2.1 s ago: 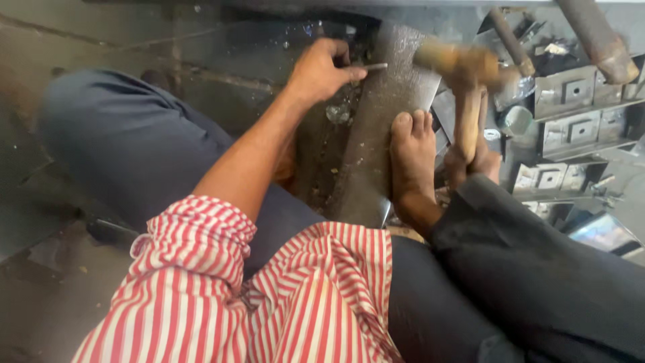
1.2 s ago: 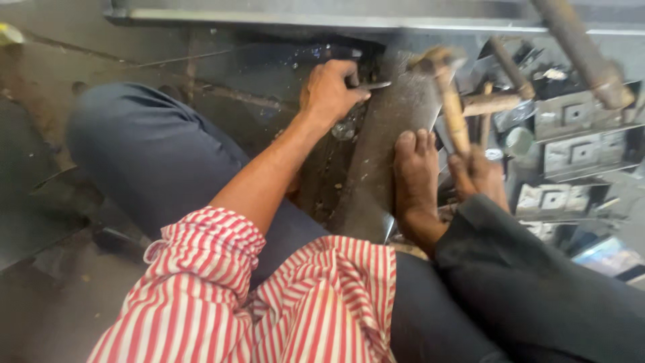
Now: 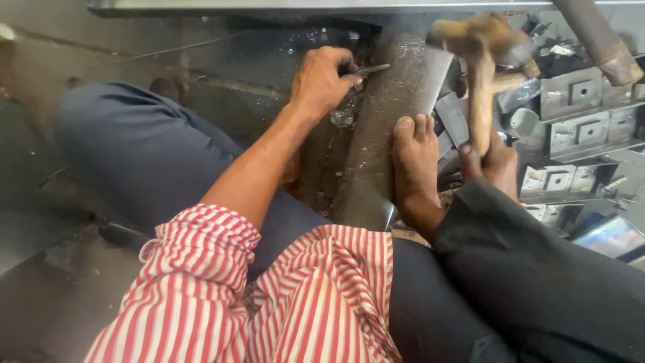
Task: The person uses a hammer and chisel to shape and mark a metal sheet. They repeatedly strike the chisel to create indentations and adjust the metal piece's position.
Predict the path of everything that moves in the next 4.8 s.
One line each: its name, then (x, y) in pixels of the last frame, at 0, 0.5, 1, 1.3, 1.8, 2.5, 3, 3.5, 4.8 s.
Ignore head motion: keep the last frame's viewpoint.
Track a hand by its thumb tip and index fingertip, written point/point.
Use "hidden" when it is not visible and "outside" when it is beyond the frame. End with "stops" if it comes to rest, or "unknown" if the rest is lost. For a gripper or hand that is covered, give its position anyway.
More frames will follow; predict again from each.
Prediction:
small wooden-handled ball-peen hammer: (481, 93) (435, 112) (473, 89) (460, 108) (435, 121) (471, 192) (490, 190) stops
thin steel chisel: (365, 71) (367, 72) (371, 69) (370, 83) (364, 74) (360, 90) (366, 97) (396, 110) (407, 112)
left hand: (363, 84)/(356, 75) (360, 75)/(353, 70) (357, 73)/(354, 68) (351, 74)/(355, 70) (347, 69)/(353, 65) (372, 96)/(367, 84) (366, 109)/(362, 98) (395, 117)/(391, 107) (406, 118)/(387, 114)
right hand: (464, 145)/(466, 147) (449, 151)/(456, 144) (453, 145)/(457, 147) (448, 150)/(453, 146) (443, 155)/(447, 150) (441, 193)/(446, 176) (376, 133)/(383, 120) (374, 132)/(375, 126) (463, 183)/(458, 182)

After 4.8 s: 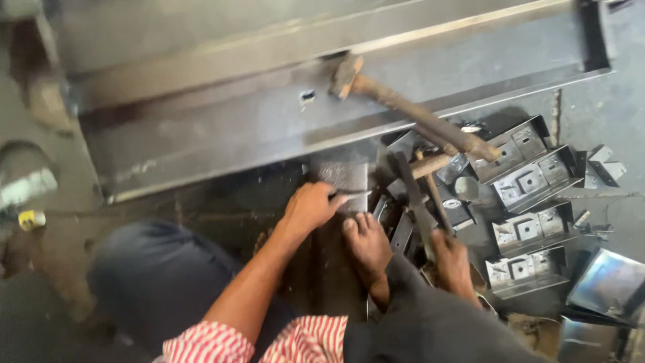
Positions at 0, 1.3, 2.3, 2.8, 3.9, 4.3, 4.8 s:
thin steel chisel: (347, 193) (353, 193) stops
long flat metal file: (416, 207) (407, 216) (391, 199) (404, 212) (397, 208) (405, 212) (404, 212)
left hand: (346, 198)/(333, 197) (352, 193)/(342, 193) (356, 190)/(343, 190) (359, 190)/(345, 191) (358, 192)/(346, 191) (355, 192)/(347, 196) (354, 192)/(347, 191)
right hand: (424, 239)/(424, 238) (412, 224)/(414, 219) (354, 225)/(354, 218) (357, 216)/(356, 207) (353, 217)/(356, 213) (408, 201)/(411, 220) (372, 192)/(382, 200)

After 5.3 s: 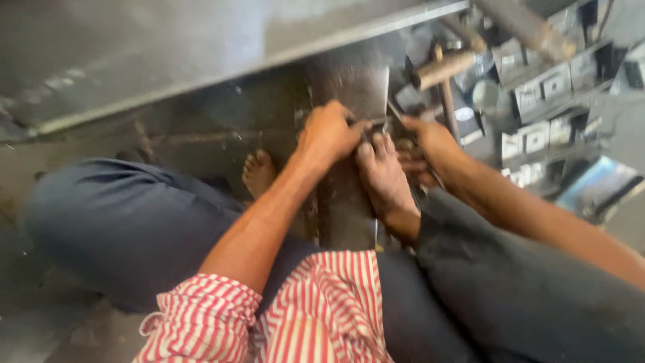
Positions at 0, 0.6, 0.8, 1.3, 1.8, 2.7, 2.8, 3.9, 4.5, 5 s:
thin steel chisel: (367, 122) (370, 111) (372, 116) (375, 117) (378, 111) (376, 115) (380, 104) (378, 118) (383, 110) (380, 111)
long flat metal file: (415, 139) (417, 128) (427, 141) (423, 136) (433, 138) (430, 140) (427, 120) (423, 134) (427, 131) (439, 125)
right hand: (384, 114)/(395, 122) (363, 135)/(376, 142) (363, 137)/(377, 144) (359, 139)/(373, 146) (368, 129)/(382, 140) (368, 127)/(383, 140) (368, 128)/(382, 141) (392, 113)/(407, 133) (400, 114)/(412, 136) (437, 122)/(443, 145)

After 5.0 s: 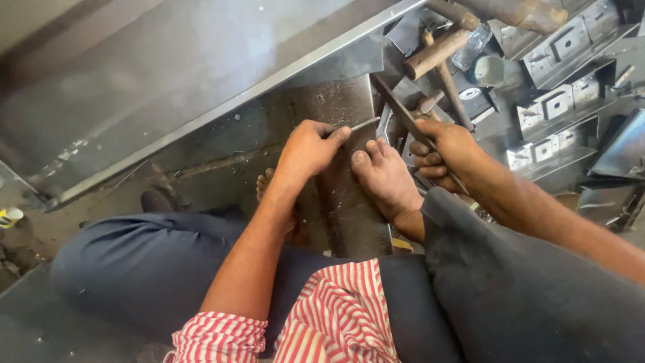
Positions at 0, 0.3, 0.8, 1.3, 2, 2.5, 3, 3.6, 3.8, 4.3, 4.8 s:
small wooden-handled ball-peen hammer: (434, 116) (434, 116) (434, 116) (434, 116) (434, 116) (436, 143) (392, 199) (396, 130) (392, 137) (382, 157) (329, 212)
thin steel chisel: (357, 127) (354, 127) (353, 122) (357, 119) (325, 113) (328, 130) (336, 119) (338, 96) (335, 86) (341, 94) (335, 91)
long flat metal file: (416, 131) (412, 146) (398, 135) (416, 136) hidden hidden hidden hidden hidden hidden hidden
left hand: (347, 129)/(338, 134) (345, 128)/(337, 136) (347, 123)/(339, 127) (349, 124)/(340, 132) (333, 118)/(332, 105) (335, 124)/(333, 112) (340, 113)/(336, 101) (335, 96)/(339, 81) (341, 90)/(337, 78) (341, 91)/(340, 78) (340, 95)/(336, 82)
right hand: (414, 128)/(424, 151) (403, 125)/(413, 149) (389, 112)/(395, 135) (396, 112)/(401, 134) (398, 147)/(402, 142) (439, 149)/(449, 136) (383, 167)/(376, 158) (480, 152)/(492, 137) (494, 149)/(498, 141) (473, 155)/(480, 131) (389, 147)/(390, 143)

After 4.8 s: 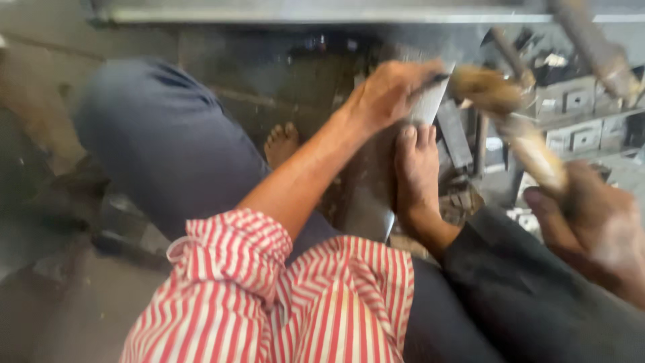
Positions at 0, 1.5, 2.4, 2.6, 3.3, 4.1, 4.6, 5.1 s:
small wooden-handled ball-peen hammer: (524, 139) (537, 135) (525, 132) (589, 96) (470, 155) (451, 134) (460, 121) (505, 105)
thin steel chisel: (431, 81) (426, 98) (428, 82) (429, 70) (373, 104) (378, 91) (376, 97) (369, 80)
left hand: (433, 87)/(441, 72) (426, 95)/(439, 83) (420, 85)/(445, 71) (426, 89)/(441, 73) (370, 113)/(369, 105) (370, 95)/(356, 99) (368, 88)/(345, 94) (362, 79)/(340, 85)
right hand: (478, 145)/(474, 145) (407, 138)/(406, 135) (412, 123)/(407, 127) (415, 124)/(411, 124) (467, 200)/(475, 190) (453, 169)/(462, 162) (461, 162)/(470, 161) (469, 156)/(471, 157)

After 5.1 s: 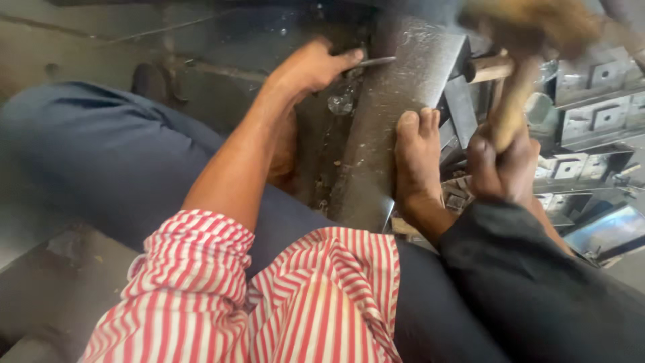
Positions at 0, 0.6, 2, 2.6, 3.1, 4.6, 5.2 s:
small wooden-handled ball-peen hammer: (517, 86) (457, 105) (483, 147) (478, 91) (504, 124) (500, 122) (471, 100)
thin steel chisel: (371, 63) (371, 80) (370, 81) (371, 77) (371, 73) (374, 72) (379, 74)
left hand: (363, 61)/(341, 69) (364, 68)/(348, 82) (364, 88)/(345, 84) (368, 87)/(348, 75) (371, 83)/(353, 75) (369, 79)/(362, 70) (368, 79)/(362, 70)
right hand: (477, 143)/(480, 144) (461, 150)/(470, 143) (460, 156)/(467, 159) (462, 148)/(471, 138) (471, 150)/(471, 146) (470, 150)/(473, 148) (467, 143)/(475, 141)

